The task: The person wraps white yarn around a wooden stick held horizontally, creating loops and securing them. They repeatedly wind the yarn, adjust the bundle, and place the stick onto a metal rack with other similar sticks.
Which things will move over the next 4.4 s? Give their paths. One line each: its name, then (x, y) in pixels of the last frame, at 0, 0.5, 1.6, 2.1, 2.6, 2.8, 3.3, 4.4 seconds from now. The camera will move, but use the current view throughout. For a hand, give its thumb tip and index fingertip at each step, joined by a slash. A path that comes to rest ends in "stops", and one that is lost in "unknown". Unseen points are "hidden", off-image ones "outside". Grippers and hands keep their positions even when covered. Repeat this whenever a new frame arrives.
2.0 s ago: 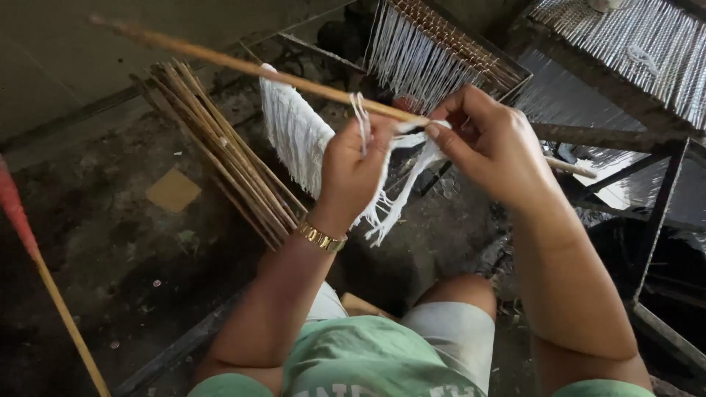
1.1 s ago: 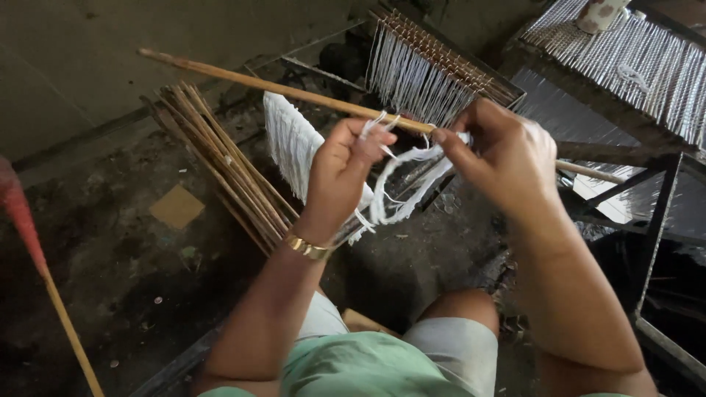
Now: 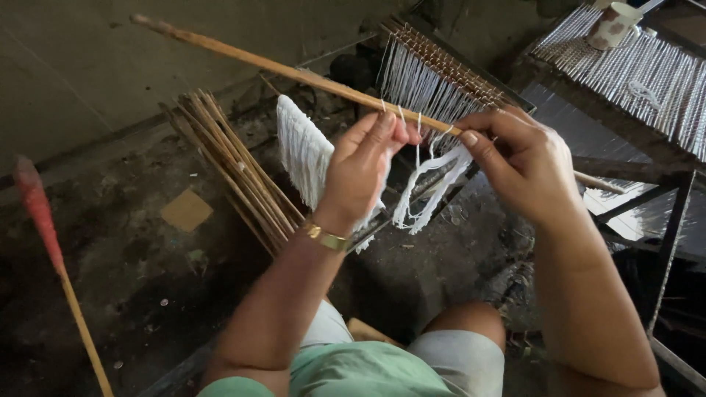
wooden stick: (379, 105) (423, 119) (469, 51) (507, 20) (469, 41) (448, 53) (300, 49) (301, 51)
small bundle of white yarn: (436, 182) (422, 178) (514, 139) (511, 115) (492, 129) (482, 137) (444, 168) (420, 168)
left hand: (389, 121)/(403, 142) (272, 96)/(287, 93) (294, 131)/(315, 154) (315, 132)/(320, 158) (339, 135)/(343, 143) (437, 75)/(447, 76) (456, 133)/(455, 122) (423, 131)/(432, 128)
right hand: (463, 136)/(458, 128) (475, 140)/(476, 136) (560, 67)/(567, 66) (573, 40)/(561, 50) unknown

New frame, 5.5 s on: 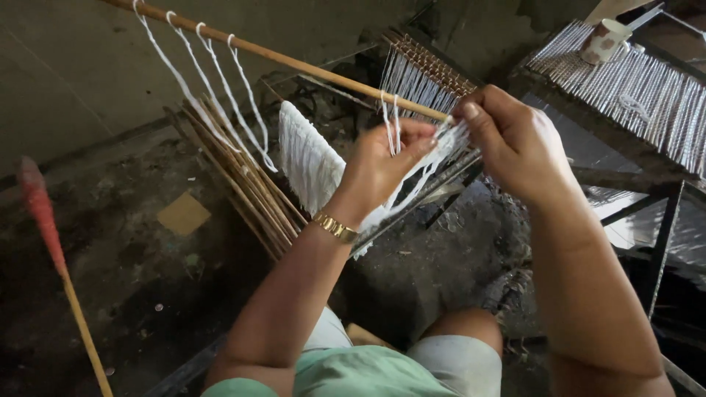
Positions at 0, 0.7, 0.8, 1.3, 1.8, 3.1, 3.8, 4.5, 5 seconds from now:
wooden stick: (292, 62) (288, 66) (287, 58) (378, 1) (296, 47) (314, 65) (496, 17) (288, 66) (275, 61)
small bundle of white yarn: (425, 165) (419, 163) (419, 168) (455, 150) (437, 160) (433, 179) (507, 136) (445, 176) (447, 164)
left hand: (433, 141)/(431, 141) (384, 118)/(392, 116) (369, 109)/(383, 104) (367, 201)/(368, 214) (373, 92)/(390, 102) (307, 83)/(317, 85) (302, 139)/(324, 159) (397, 105)/(410, 95) (448, 151)/(451, 144)
right hand: (462, 109)/(457, 121) (460, 126)/(454, 114) (461, 126)/(450, 109) (512, 68)/(506, 50) (470, 113)/(457, 93) (472, 128)/(466, 121) (567, 58)/(582, 42) (492, 125)/(484, 127) (465, 123)/(462, 114)

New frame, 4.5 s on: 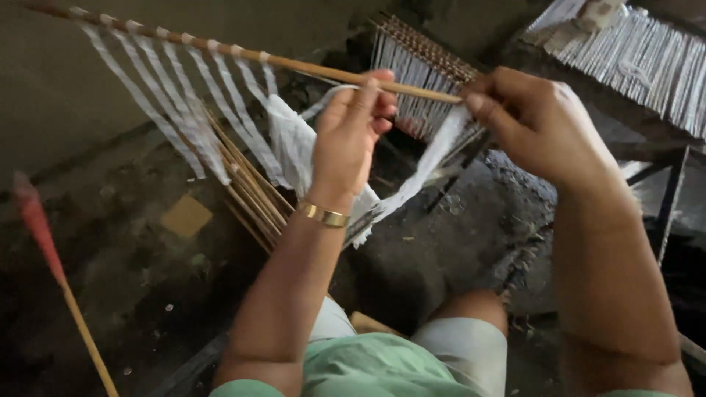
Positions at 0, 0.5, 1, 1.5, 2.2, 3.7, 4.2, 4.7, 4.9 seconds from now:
wooden stick: (259, 57) (244, 53) (236, 56) (237, 62) (238, 60) (239, 49) (243, 46) (286, 59) (309, 18)
small bundle of white yarn: (430, 160) (430, 147) (426, 167) (417, 172) (425, 175) (424, 176) (409, 174) (433, 161) (467, 145)
left hand: (376, 90)/(390, 79) (431, 134)/(435, 126) (435, 138)/(428, 129) (409, 123)/(414, 122) (397, 115)/(409, 116) (369, 111)/(364, 108) (345, 102)/(352, 127) (281, 85)/(292, 76) (294, 124)/(319, 152)
right hand: (474, 103)/(467, 106) (444, 103)/(442, 95) (452, 101)/(441, 98) (451, 116)/(443, 102) (449, 114)/(449, 101) (450, 115)/(430, 98) (432, 115)/(418, 98) (465, 106)/(459, 100) (505, 61)/(498, 58)

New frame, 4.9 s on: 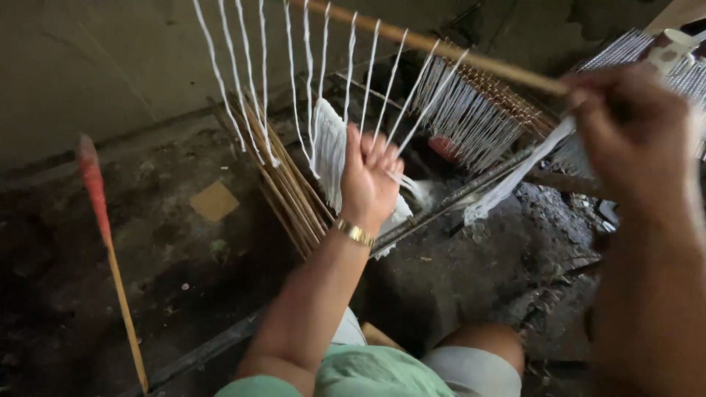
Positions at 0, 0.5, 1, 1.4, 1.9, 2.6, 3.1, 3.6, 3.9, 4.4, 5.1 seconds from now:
wooden stick: (381, 29) (418, 25) (450, 30) (339, 55) (336, 56) (334, 74) (256, 68) (273, 80) (273, 77) (278, 50) (253, 53)
small bundle of white yarn: (521, 171) (533, 146) (528, 159) (477, 186) (507, 166) (462, 182) (554, 257) (428, 192) (447, 211) stops
left hand: (348, 127)/(367, 157) (377, 162)/(376, 188) (470, 185)/(477, 175) (488, 156)/(498, 155) (496, 171)/(497, 167) (465, 138)/(480, 136) (327, 87)/(345, 82) (377, 122)/(391, 115) (401, 128)/(413, 119) (429, 140)/(435, 135) (409, 121)/(419, 121)
right hand: (573, 94)/(565, 89) (602, 53)/(597, 48) (586, 81)/(570, 83) (524, 145)/(519, 133) (524, 146)/(517, 133) (530, 164)/(523, 157) (606, 246)/(589, 234) (420, 175)/(418, 162) (482, 101)/(463, 94) (461, 123)/(458, 115) (464, 125)/(465, 123)

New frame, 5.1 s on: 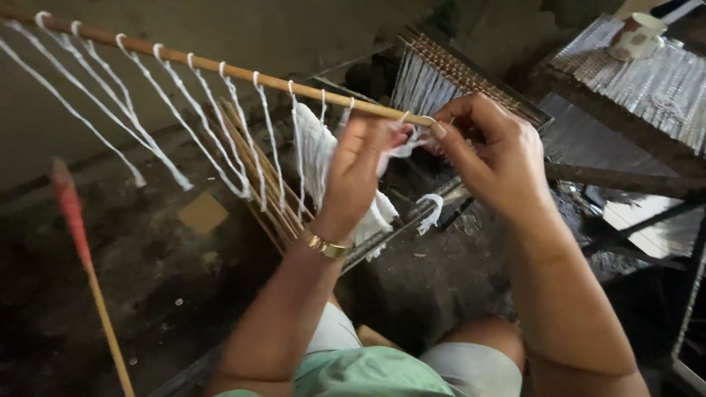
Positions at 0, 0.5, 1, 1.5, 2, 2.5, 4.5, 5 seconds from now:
wooden stick: (215, 67) (235, 40) (331, 20) (496, 35) (480, 79) (522, 11) (448, 76) hidden
left hand: (381, 126)/(392, 125) (397, 124)/(418, 127) (415, 154)/(414, 192) (316, 82)/(331, 75) (357, 77)/(376, 36) (366, 272)/(384, 248) unknown
right hand: (436, 127)/(437, 125) (463, 133)/(434, 96) (517, 92)/(495, 67) (650, 92)/(659, 75) (668, 141)/(662, 132) (650, 53)/(645, 35) (499, 132)/(506, 124) (429, 203)/(419, 197)

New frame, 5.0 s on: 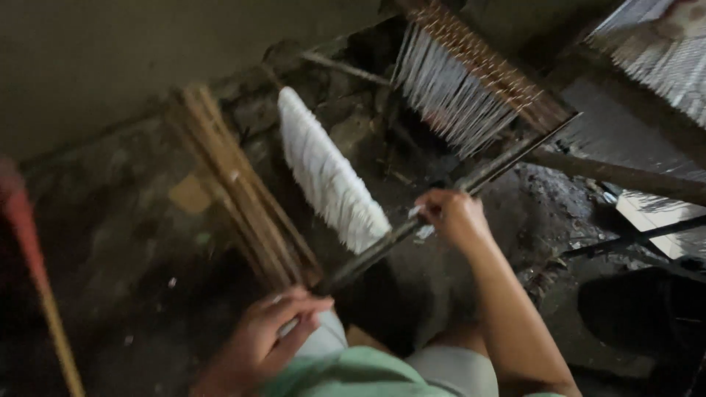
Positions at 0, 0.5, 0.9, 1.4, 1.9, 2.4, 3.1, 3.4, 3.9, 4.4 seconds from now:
small bundle of white yarn: (421, 218) (379, 258) (385, 280) (381, 287) (383, 288) (395, 282) (402, 271) (398, 272) (280, 315) (239, 330)
stick packed with thick white yarn: (329, 174) (329, 174) (329, 174) (329, 174) (329, 174) (329, 174) (329, 174) (329, 174) (321, 175) (341, 149)
left hand: (314, 318)/(332, 307) (371, 291)/(378, 263) (346, 272)/(359, 265) (347, 291)/(352, 273) (341, 285)/(343, 264) (345, 271)/(366, 262) (377, 288)/(380, 275) (368, 282)/(370, 274) (274, 324)/(271, 320) (224, 339)/(221, 340)
right hand: (430, 214)/(419, 206) (404, 247)/(401, 231) (416, 285)/(413, 271) (419, 285)/(414, 272) (416, 291)/(410, 279) (427, 272)/(423, 261) (443, 265)/(441, 254) (439, 271)/(437, 259) (369, 219)/(385, 205) (418, 201)/(429, 198)

